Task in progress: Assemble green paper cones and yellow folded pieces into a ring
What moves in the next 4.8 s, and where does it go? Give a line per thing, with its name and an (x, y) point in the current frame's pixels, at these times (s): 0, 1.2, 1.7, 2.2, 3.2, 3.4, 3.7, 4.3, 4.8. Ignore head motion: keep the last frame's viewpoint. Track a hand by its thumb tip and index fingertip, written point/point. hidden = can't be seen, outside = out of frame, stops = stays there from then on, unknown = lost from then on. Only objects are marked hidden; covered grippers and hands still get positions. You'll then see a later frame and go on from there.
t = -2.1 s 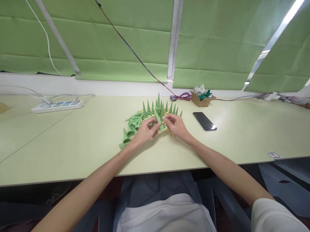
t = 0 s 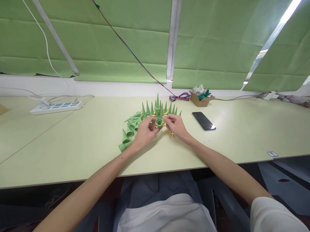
left hand: (163, 126)/(159, 124) (161, 119)/(159, 125) (164, 125)/(158, 128) (162, 124)/(160, 124) (163, 122)/(157, 129) (164, 125)/(157, 128) (163, 126)/(157, 126) (163, 124)/(157, 124) (159, 116)/(160, 127)

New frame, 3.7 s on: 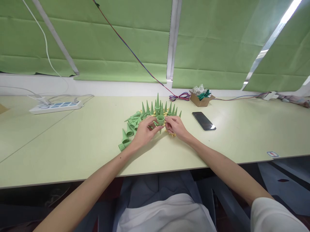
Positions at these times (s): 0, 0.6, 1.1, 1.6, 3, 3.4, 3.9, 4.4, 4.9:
left hand: (163, 126)/(157, 126) (163, 124)/(157, 124) (159, 116)/(160, 127) (162, 121)/(158, 127) (161, 119)/(158, 130) (164, 123)/(157, 127) (163, 126)/(159, 123) (163, 124)/(160, 129) (161, 119)/(162, 125)

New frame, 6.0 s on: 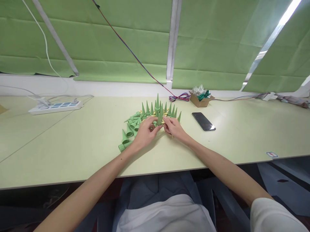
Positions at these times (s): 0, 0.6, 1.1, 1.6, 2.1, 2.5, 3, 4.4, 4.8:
green paper cone: (160, 118) (161, 122) (162, 126) (160, 122) (160, 120) (159, 124) (159, 124) (161, 125) (163, 126)
left hand: (162, 125)/(160, 123) (161, 118)/(160, 130) (164, 124)/(158, 130) (163, 126)/(160, 121) (160, 118)/(159, 128) (160, 118)/(160, 127) (163, 123)/(156, 130) (163, 122)/(160, 131) (166, 129)/(158, 131)

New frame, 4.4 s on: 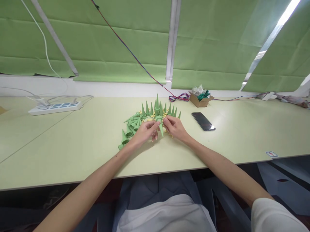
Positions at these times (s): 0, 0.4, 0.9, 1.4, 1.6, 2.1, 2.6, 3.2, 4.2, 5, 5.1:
green paper cone: (161, 126) (162, 126) (159, 122) (160, 121) (158, 123) (159, 124) (159, 120) (160, 119) (162, 126) (159, 121) (159, 122)
left hand: (162, 122)/(159, 131) (165, 129)/(158, 131) (165, 126)/(157, 130) (162, 123)/(158, 126) (158, 116)/(159, 128) (161, 120)/(159, 127) (163, 126)/(157, 129) (155, 116)/(155, 125) (164, 128)/(159, 125) (156, 115)/(158, 130) (157, 116)/(158, 129)

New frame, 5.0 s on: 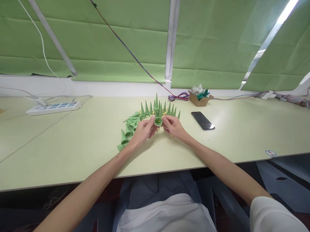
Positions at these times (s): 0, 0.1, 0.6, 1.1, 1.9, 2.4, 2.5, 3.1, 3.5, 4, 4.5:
left hand: (155, 115)/(157, 130) (156, 116)/(158, 129) (161, 124)/(159, 128) (163, 123)/(161, 126) (161, 121)/(161, 125) (161, 122)/(159, 127) (161, 121)/(159, 127) (158, 119)/(161, 124) (160, 120)/(160, 127) (159, 121)/(158, 129) (158, 119)/(157, 129)
right hand: (162, 117)/(165, 126) (162, 118)/(165, 126) (162, 117)/(167, 126) (162, 117)/(168, 126) (153, 131)/(167, 133) stops

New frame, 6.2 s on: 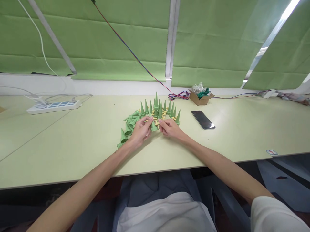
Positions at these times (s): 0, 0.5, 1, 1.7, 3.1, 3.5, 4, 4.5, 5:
green paper cone: (154, 125) (155, 127) (154, 129) (154, 130) (157, 135) stops
left hand: (155, 117)/(153, 123) (157, 116)/(157, 123) (157, 117)/(157, 124) (157, 118)/(156, 126) (159, 126)/(159, 123) (157, 127)/(159, 130) (155, 125)/(157, 126) (156, 123)/(157, 125) (156, 121)/(157, 125)
right hand: (157, 119)/(163, 132) (154, 126)/(163, 135) (154, 128)/(161, 137) (154, 128)/(161, 137) (165, 118)/(166, 122) (166, 123)/(163, 124) (165, 123)/(162, 125) (165, 124)/(163, 126) (159, 122)/(158, 124)

